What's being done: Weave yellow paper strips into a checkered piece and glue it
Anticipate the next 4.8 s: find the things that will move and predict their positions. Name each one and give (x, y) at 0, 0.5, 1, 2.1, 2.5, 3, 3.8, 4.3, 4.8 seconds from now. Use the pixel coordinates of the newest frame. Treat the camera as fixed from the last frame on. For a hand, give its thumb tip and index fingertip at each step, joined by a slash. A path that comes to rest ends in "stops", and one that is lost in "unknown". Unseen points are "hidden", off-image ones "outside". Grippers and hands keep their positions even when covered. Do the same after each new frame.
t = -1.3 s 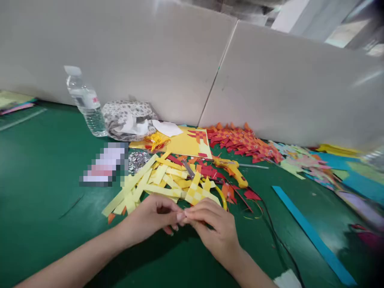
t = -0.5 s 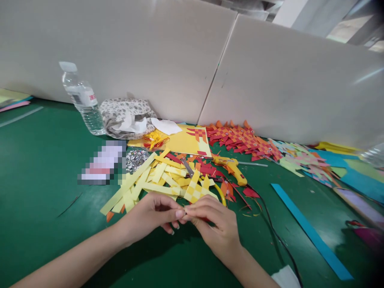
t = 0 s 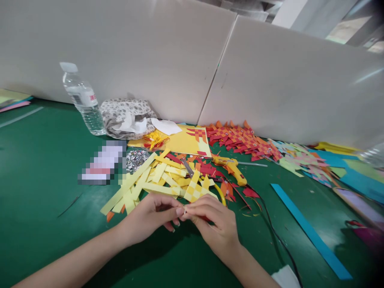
small googly eye: (185, 211) (185, 207) (183, 209) (181, 211) (195, 194) (184, 206) (195, 190) (190, 194) (186, 196)
left hand: (186, 210)/(186, 219) (184, 208)/(176, 199) (182, 209)/(175, 196) (177, 211)/(167, 204) (175, 206)/(168, 203) (185, 205)/(182, 215) (184, 211)/(177, 225) (184, 213)/(185, 200) (185, 205)/(188, 199)
right hand: (188, 214)/(185, 215) (190, 209)/(185, 210) (190, 212)/(185, 213) (187, 214)/(183, 215) (198, 197)/(197, 198) (186, 209)/(182, 208) (196, 194)/(196, 189) (191, 195)/(189, 195) (189, 197)/(187, 196)

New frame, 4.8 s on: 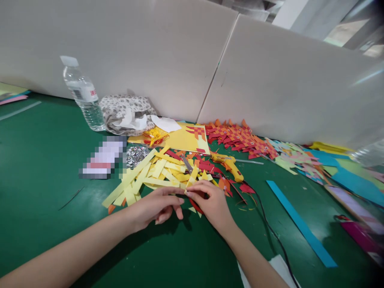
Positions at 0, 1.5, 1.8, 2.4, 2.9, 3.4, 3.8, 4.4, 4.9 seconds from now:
woven yellow checkered paper fish: (194, 180) (195, 180) (194, 185) (191, 184) (181, 139) stops
pale yellow paper strip: hidden hidden hidden hidden hidden hidden hidden (202, 165) (221, 157)
left hand: (184, 199)/(187, 194) (185, 192)/(182, 195) (180, 187)/(178, 188) (180, 189)/(177, 195) (176, 137)/(170, 145) (176, 172)/(179, 165) (179, 146)/(177, 141) (192, 177)/(195, 174) (189, 176)/(186, 176)
right hand: (188, 192)/(186, 191) (192, 200)/(184, 191) (209, 180)/(215, 171) (204, 183)/(212, 174) (211, 177)/(215, 173) (206, 180)/(210, 175) (205, 180)/(209, 176) (211, 177)/(210, 173) (226, 173)/(228, 170)

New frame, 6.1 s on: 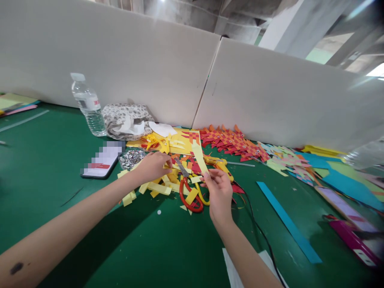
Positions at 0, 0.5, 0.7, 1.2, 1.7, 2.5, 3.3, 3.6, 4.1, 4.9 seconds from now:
pale yellow paper strip: (200, 158) (189, 162) (193, 162) (198, 158) (199, 159) hidden hidden hidden hidden hidden
golden yellow paper strip: hidden (172, 169) (174, 166) (166, 130) (160, 149) (188, 175) (173, 206) (168, 200) (179, 178) (179, 179)
left hand: (171, 170)/(169, 168) (175, 171)/(170, 168) (177, 166)/(172, 167) (163, 130)/(166, 131) (171, 152)/(165, 157) (172, 177)/(173, 182) (172, 182)/(178, 170) (179, 199)/(181, 180) (174, 186)/(171, 188) (171, 178)/(168, 184)
right hand: (206, 173)/(210, 172) (188, 187)/(189, 171) (191, 185)/(192, 170) (196, 184)/(198, 169) (195, 179)/(198, 168) (202, 163)/(197, 157) (177, 180)/(167, 177) (183, 180)/(171, 174) (187, 175)/(185, 165) (185, 177)/(190, 167)

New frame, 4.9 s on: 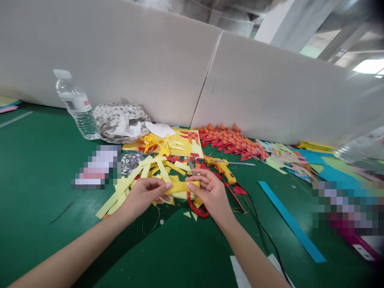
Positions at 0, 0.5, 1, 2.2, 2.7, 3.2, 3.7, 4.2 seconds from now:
golden yellow paper strip: (182, 186) (182, 185) (182, 184) (175, 182) stops
left hand: (173, 185)/(169, 192) (173, 187)/(170, 180) (169, 181)/(170, 178) (160, 184)/(160, 184) (164, 187)/(160, 183) (163, 182)/(160, 180) stops
right hand: (189, 184)/(193, 172) (189, 186)/(195, 178) (190, 186)/(196, 177) (193, 185)/(192, 183) (194, 184)/(198, 174) (195, 183)/(197, 179) stops

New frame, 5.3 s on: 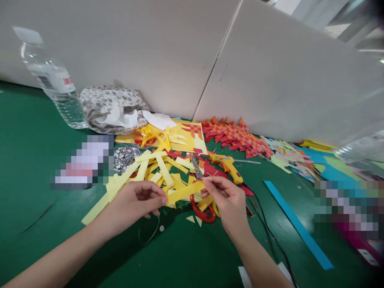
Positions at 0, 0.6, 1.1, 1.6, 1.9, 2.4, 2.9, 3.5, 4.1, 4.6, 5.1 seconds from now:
golden yellow paper strip: (185, 192) (185, 192) (185, 194) (171, 217) (171, 211) (171, 202) (157, 176) (156, 175) (155, 175) (153, 173) (160, 176)
short pale yellow paper scrap: hidden hidden hidden hidden hidden hidden (207, 180) (215, 174) (158, 221) stops
left hand: (168, 200)/(166, 201) (168, 201)/(166, 201) (167, 197)/(166, 202) (174, 221)/(170, 223) (176, 211)/(171, 216) (174, 203)/(171, 207) (162, 182)/(158, 182) (160, 180)/(156, 181) (161, 179)/(156, 181) (158, 177)/(155, 179) (165, 182)/(161, 184)
right hand: (205, 182)/(204, 181) (205, 182)/(204, 179) (204, 181)/(203, 179) (190, 195)/(188, 192) (195, 190)/(197, 181) (203, 183)/(206, 176) (214, 179)/(213, 175) (211, 177)/(210, 174) (216, 193)/(213, 185) (204, 199)/(208, 180) (192, 189)/(201, 172)

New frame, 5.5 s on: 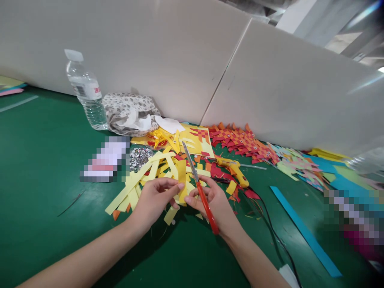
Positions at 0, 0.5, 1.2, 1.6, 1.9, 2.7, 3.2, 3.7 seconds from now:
left hand: (186, 186)/(181, 188) (186, 186)/(182, 189) (187, 187)/(181, 189) (187, 184)/(182, 188) (186, 185)/(183, 189) (186, 186)/(184, 191) (174, 169)/(173, 174) (172, 168)/(172, 172)
right hand: (185, 201)/(195, 179) (182, 203)/(192, 180) (184, 204)/(193, 179) (184, 204)/(194, 180) (184, 202)/(194, 180) (184, 202)/(194, 180) (181, 212)/(189, 184) (183, 209)/(193, 182)

